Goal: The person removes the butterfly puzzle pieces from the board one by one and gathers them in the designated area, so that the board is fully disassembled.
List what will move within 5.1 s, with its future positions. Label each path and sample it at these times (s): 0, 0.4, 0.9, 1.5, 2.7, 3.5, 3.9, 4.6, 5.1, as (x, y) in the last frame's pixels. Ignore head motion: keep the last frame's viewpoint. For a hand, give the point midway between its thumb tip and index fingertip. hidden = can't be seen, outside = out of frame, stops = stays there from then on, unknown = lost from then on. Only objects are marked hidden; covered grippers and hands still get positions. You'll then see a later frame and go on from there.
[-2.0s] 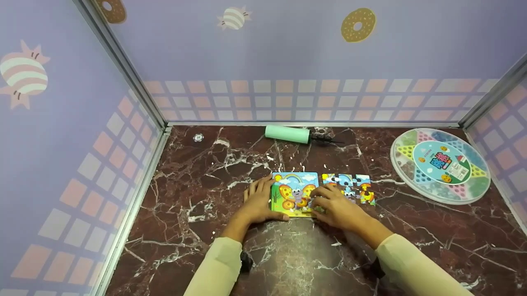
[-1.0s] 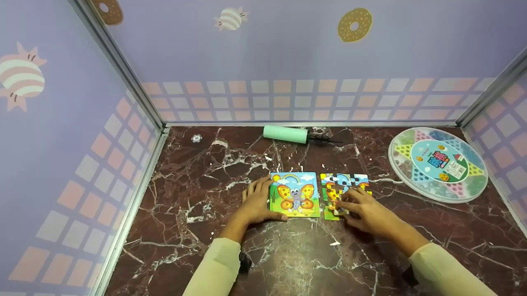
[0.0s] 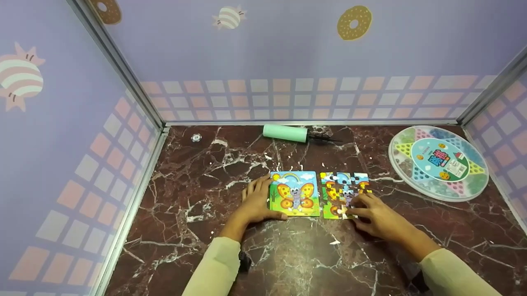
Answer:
right hand: (346, 214) (345, 214) (345, 214) (344, 213) (340, 213) (311, 202) (303, 200) (299, 201) (299, 202)

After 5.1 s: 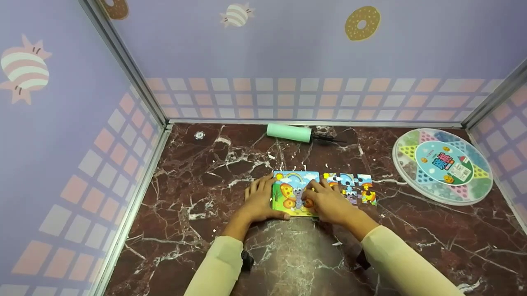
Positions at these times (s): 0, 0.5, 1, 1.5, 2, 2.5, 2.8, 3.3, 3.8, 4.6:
corner jigsaw piece with orange wing: (310, 206) (310, 205) (310, 204) (310, 205) (309, 205) (309, 206) (310, 206) (317, 206) (333, 208) (361, 210)
right hand: (302, 202) (300, 200) (298, 201) (300, 202) (302, 203) (303, 203) (303, 202) (311, 203) (327, 205) (355, 209)

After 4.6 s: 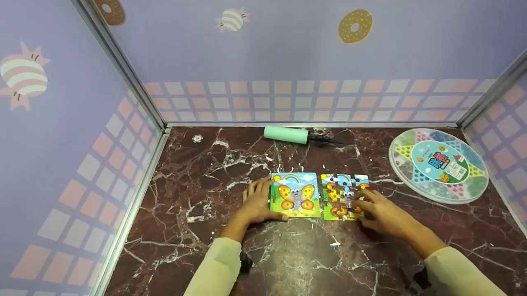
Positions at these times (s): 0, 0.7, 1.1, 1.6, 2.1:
corner jigsaw piece with orange wing: (358, 210) (371, 214) stops
right hand: (352, 209) (366, 215) stops

